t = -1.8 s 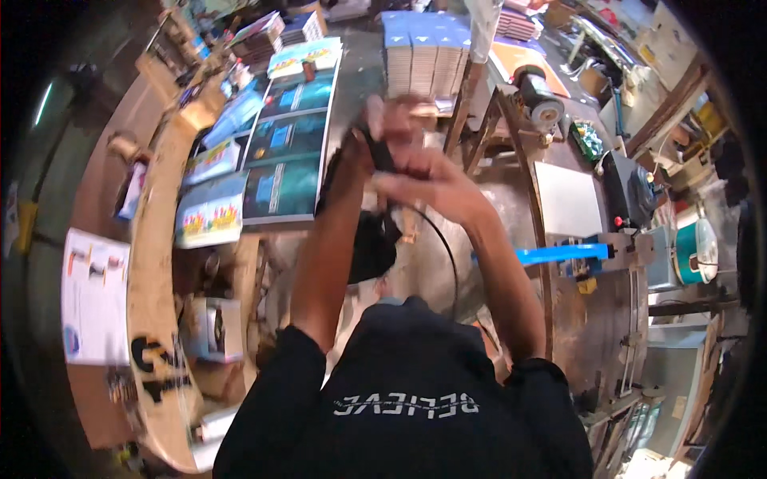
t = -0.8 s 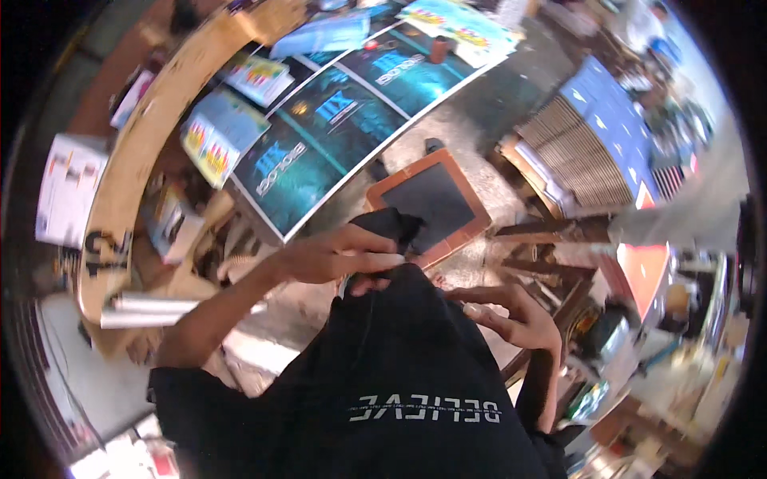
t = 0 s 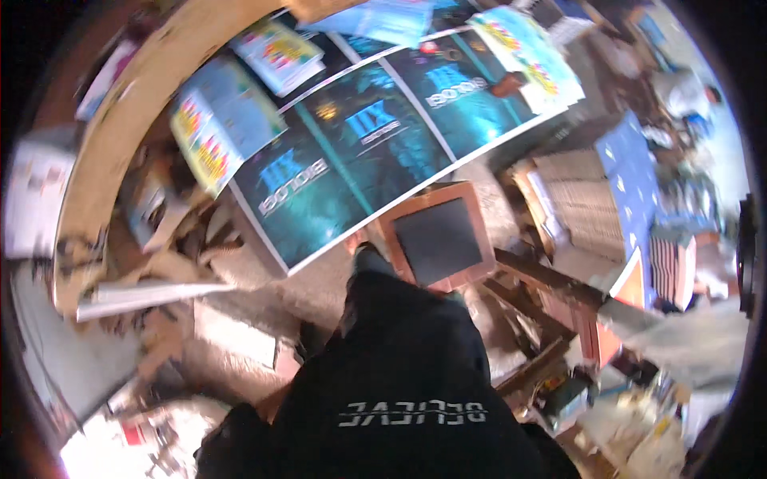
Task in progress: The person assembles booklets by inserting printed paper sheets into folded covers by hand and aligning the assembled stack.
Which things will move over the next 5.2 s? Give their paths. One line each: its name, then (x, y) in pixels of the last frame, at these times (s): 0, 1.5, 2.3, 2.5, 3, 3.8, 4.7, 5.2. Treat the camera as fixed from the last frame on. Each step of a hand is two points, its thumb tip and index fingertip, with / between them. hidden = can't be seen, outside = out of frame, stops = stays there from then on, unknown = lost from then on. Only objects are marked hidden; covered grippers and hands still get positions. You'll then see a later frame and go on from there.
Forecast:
black pouch with strap: hidden (584, 357) (587, 355) (589, 379) hidden hidden hidden hidden
small brown cylinder: (508, 84) (508, 84) (508, 84) (508, 84) (508, 84) (476, 44) (471, 24) (471, 24)
thin bunch of colorful cover sheets: (527, 54) (527, 54) (527, 54) (527, 54) (527, 54) (527, 54) (545, 57) (541, 58)
left hand: (331, 345)/(307, 329) (320, 201)/(324, 196) (371, 197)/(378, 169) (369, 200)/(374, 171) (369, 198)/(361, 163) (357, 195)/(334, 172) (361, 185)/(336, 163) (360, 186)/(337, 163)
right hand: (469, 330)/(468, 330) (626, 392)/(627, 386) (641, 389)/(637, 380) (618, 403)/(614, 399) (549, 253)/(556, 248) (459, 52)/(475, 44) (520, 71)/(537, 67) (521, 76)/(536, 71)

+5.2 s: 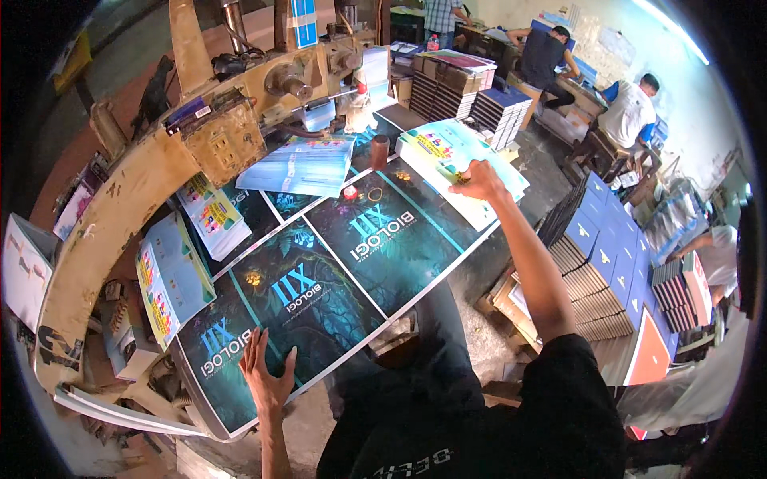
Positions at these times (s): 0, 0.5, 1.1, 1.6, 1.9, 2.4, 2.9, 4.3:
thin bunch of colorful cover sheets: (465, 162) (466, 160) (466, 163) (479, 131) (314, 267) (326, 314) (331, 325) (460, 148)
colorful printed cover sheet: hidden hidden hidden (480, 114) (313, 231) (322, 304) (332, 316) (635, 160)
left hand: (290, 353)/(264, 331) (290, 354)/(266, 331) (286, 366)/(262, 341) (293, 344)/(271, 328) (292, 325)/(310, 304) (296, 369)/(315, 343) (328, 351)/(319, 349) (436, 169)/(465, 152)
right hand: (450, 191)/(466, 179) (450, 190)/(465, 179) (461, 192)/(461, 175) (524, 129)/(520, 113) (398, 219)/(393, 208) (370, 351)/(337, 341) (418, 313)/(424, 331) (648, 227)/(648, 222)

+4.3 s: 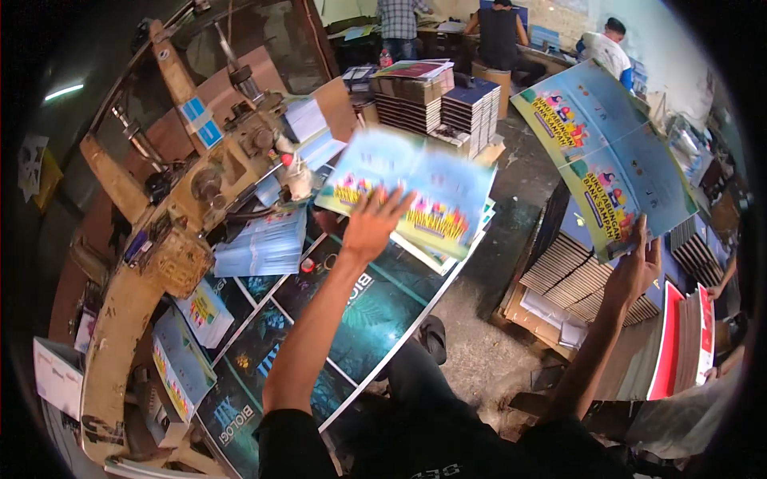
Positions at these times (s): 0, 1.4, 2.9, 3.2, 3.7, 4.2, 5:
thick stack of unfolded booklets: (182, 363) (182, 363) (182, 363) (182, 363) (182, 363) (178, 365) (197, 423)
thin bunch of colorful cover sheets: (407, 189) (407, 205) hidden hidden hidden hidden hidden
colorful printed cover sheet: (603, 156) (528, 163) (426, 202) (413, 209) stops
left hand: (387, 220)/(412, 195) (427, 157)/(414, 158) (372, 466)/(357, 464) (225, 416)/(230, 407) (183, 390)/(187, 414) (189, 375)/(195, 396) (243, 447)/(248, 448)
right hand: (645, 221)/(645, 212) (585, 253)/(586, 243) (472, 215)/(485, 209) (476, 224)/(492, 213) (353, 346)/(354, 334) (344, 345)/(349, 342) (292, 440)/(257, 411)

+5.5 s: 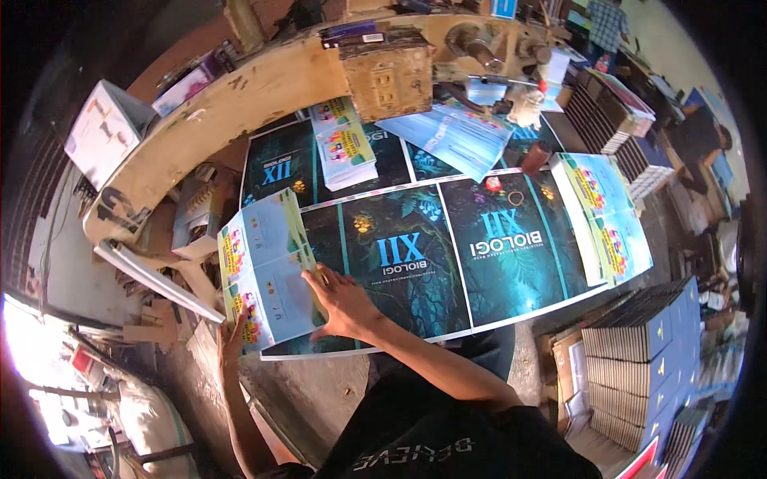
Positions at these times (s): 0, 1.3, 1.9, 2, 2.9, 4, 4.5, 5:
thick stack of unfolded booklets: (268, 271) (303, 278) (419, 292) (448, 294) (455, 273) (491, 231) (467, 234) (499, 263)
left hand: (244, 311)/(252, 319) (245, 315)/(257, 314) (289, 248)/(292, 225) (313, 245)/(316, 220) (357, 249)/(343, 214) (420, 264)/(421, 180) (413, 276)/(397, 249) (466, 273)/(459, 273)
right hand: (314, 339)/(309, 269) (314, 321)/(302, 292) (475, 324)/(483, 283) (499, 321)/(507, 282) (516, 310)/(549, 264) (486, 297)/(500, 265) (498, 290)/(511, 256) (550, 259)/(563, 276)

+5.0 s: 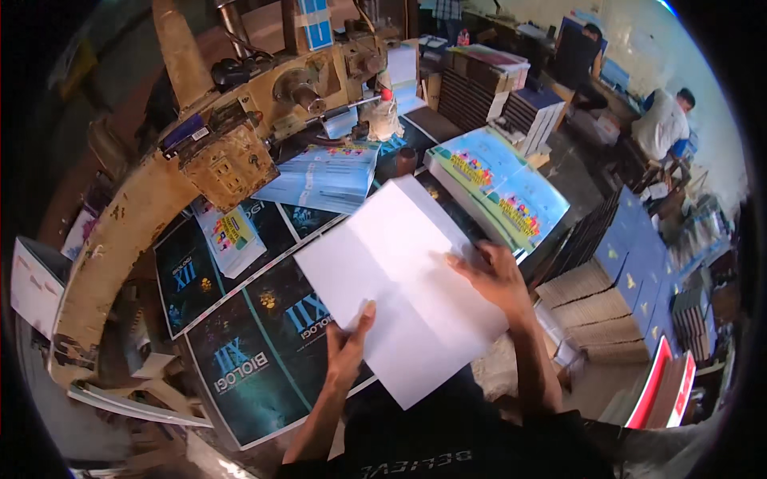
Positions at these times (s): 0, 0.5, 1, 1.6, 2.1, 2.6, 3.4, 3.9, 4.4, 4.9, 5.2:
thick stack of unfolded booklets: (401, 287) (459, 246) (458, 244) (454, 251) stops
light blue booklet: hidden hidden hidden (359, 296) (341, 322) hidden hidden hidden hidden hidden hidden
light blue booklet: hidden hidden hidden hidden (449, 248) (334, 320) hidden hidden hidden hidden hidden
light blue booklet: hidden hidden hidden hidden hidden hidden hidden (448, 260) (335, 329) hidden hidden
left hand: (376, 308)/(373, 308) (396, 320)/(391, 313) outside (327, 345)/(299, 309) (339, 337)/(312, 309) (338, 328)/(299, 300) (332, 328)/(283, 300) (368, 347)/(323, 307) (347, 331)/(306, 306) (342, 333)/(308, 304) (367, 346)/(308, 307)
right hand: (450, 263)/(474, 270) (494, 219)/(512, 215) (424, 280)/(448, 239) (388, 309)/(378, 295) (431, 301)/(452, 260) (363, 327)/(364, 311) (367, 317)/(364, 308) (432, 291)/(440, 278) (369, 330)/(385, 329) (362, 328)/(365, 297) (435, 292)/(444, 264)

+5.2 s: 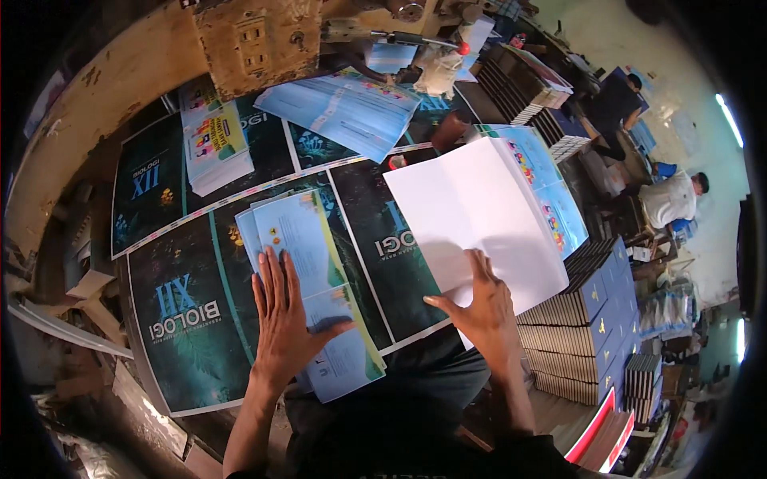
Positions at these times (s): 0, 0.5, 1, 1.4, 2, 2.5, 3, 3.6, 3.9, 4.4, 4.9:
light blue booklet: (471, 234) (311, 291) (309, 293) (304, 297) (306, 295) hidden hidden hidden hidden hidden hidden
light blue booklet: hidden hidden hidden hidden (475, 239) (305, 306) (299, 303) hidden hidden hidden hidden
light blue booklet: hidden hidden hidden hidden hidden hidden (369, 268) (303, 301) hidden hidden hidden
light blue booklet: hidden hidden hidden hidden hidden hidden hidden (470, 242) (316, 293) (307, 293) (309, 298)
left hand: (348, 321)/(287, 258) (325, 308)/(275, 247) (303, 264)/(284, 222) (282, 235)/(266, 194) (346, 324)/(295, 265) (336, 322)/(283, 262) (316, 316)/(272, 258) (342, 329)/(302, 269) (293, 302)/(251, 247) (286, 266)/(274, 225) (331, 325)/(299, 275)
right hand: (450, 277)/(468, 249) (352, 310)/(351, 285) (323, 379)/(329, 312) (323, 398)/(305, 341) (442, 289)/(461, 265) (359, 311)/(372, 279) (405, 301)/(398, 283) (455, 288)/(459, 265) (358, 312)/(357, 289) (309, 391)/(302, 334) (377, 325)/(395, 290)

